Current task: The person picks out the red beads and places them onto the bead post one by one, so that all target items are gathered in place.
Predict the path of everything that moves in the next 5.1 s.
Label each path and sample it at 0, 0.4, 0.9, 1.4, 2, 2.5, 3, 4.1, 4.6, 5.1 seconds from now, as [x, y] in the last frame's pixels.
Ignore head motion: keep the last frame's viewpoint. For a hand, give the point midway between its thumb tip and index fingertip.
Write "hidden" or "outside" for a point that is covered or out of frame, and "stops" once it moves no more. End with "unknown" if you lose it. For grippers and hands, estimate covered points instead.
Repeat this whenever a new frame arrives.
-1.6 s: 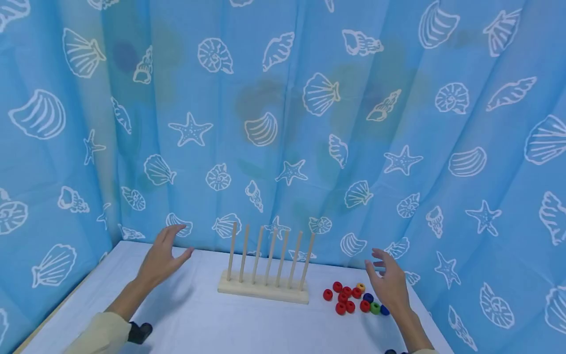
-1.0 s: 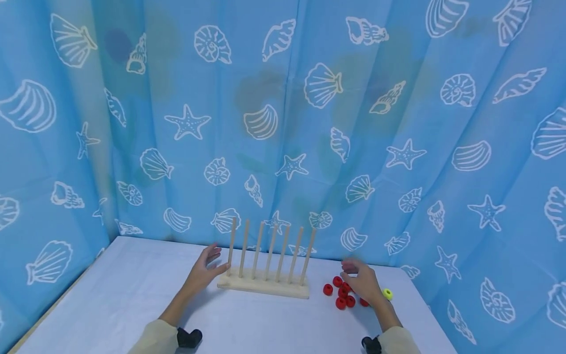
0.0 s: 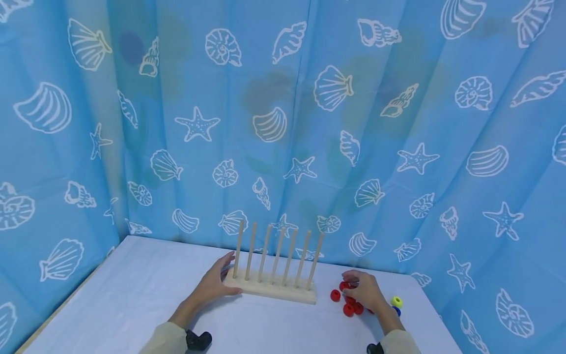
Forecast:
red bead: [344, 286] [344, 286] [346, 278] [344, 259] [338, 247] [333, 230] [325, 229] [311, 274] [308, 285] [307, 287]
right hand: [344, 278] [344, 279] [346, 272] [344, 255] [340, 244] [338, 227] [330, 227] [316, 268] [312, 280] [314, 281]

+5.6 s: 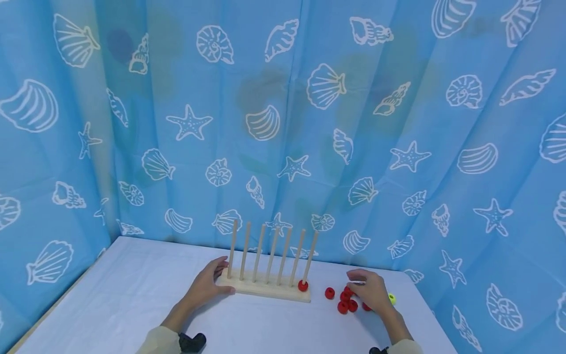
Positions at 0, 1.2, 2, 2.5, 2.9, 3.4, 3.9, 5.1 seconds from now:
red bead: hidden [355, 288] [347, 262] [331, 237] [326, 228] [319, 228] [315, 237] [304, 278]
right hand: [349, 275] [354, 284] [347, 257] [335, 235] [331, 226] [323, 227] [319, 234] [309, 272]

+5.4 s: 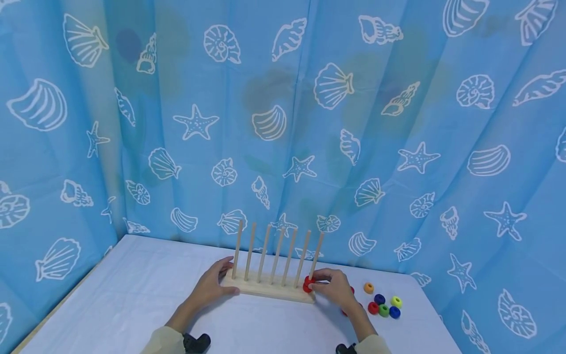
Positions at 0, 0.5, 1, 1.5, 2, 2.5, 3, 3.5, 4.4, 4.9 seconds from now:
red bead: [351, 290] [351, 290] [351, 290] [351, 290] [349, 289] [349, 288] [351, 277] [346, 258] [327, 230] [323, 229]
right hand: [313, 275] [314, 275] [336, 269] [352, 278] [350, 280] [350, 281] [350, 273] [346, 254] [330, 227] [326, 227]

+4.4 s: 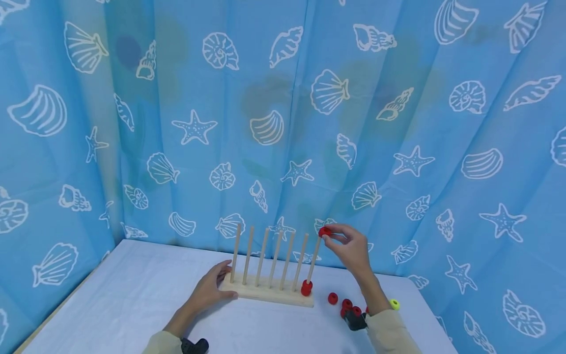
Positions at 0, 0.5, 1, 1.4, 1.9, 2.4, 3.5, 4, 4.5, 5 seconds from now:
red bead: [325, 232] [321, 231] [320, 234] [317, 247] [312, 268] [309, 279] stops
right hand: [328, 230] [324, 230] [325, 232] [320, 244] [316, 262] [313, 273] [321, 271] [334, 277] [333, 288] [332, 292]

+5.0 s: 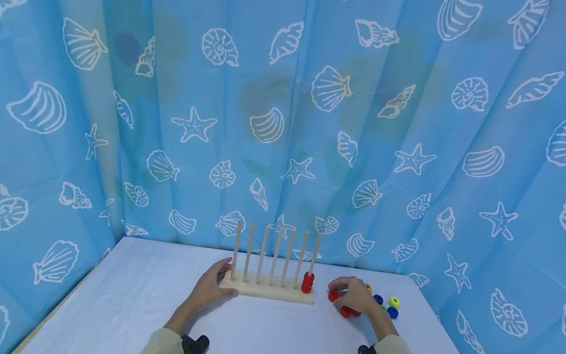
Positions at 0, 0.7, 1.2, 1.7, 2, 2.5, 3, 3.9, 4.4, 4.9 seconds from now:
red bead: [333, 295] [333, 285] [332, 270] [330, 257] [327, 242] [327, 230] [322, 228] [321, 229] [319, 235] [316, 249]
right hand: [332, 290] [332, 280] [333, 267] [332, 253] [329, 240] [330, 230] [324, 226] [323, 228] [322, 232] [319, 245]

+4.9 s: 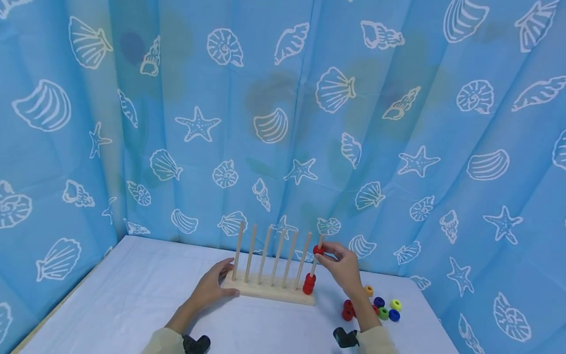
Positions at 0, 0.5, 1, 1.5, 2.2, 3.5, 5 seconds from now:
red bead: [318, 251] [315, 262] [313, 270] stops
right hand: [321, 247] [318, 257] [317, 263] [316, 265] [316, 267] [343, 276] [357, 305]

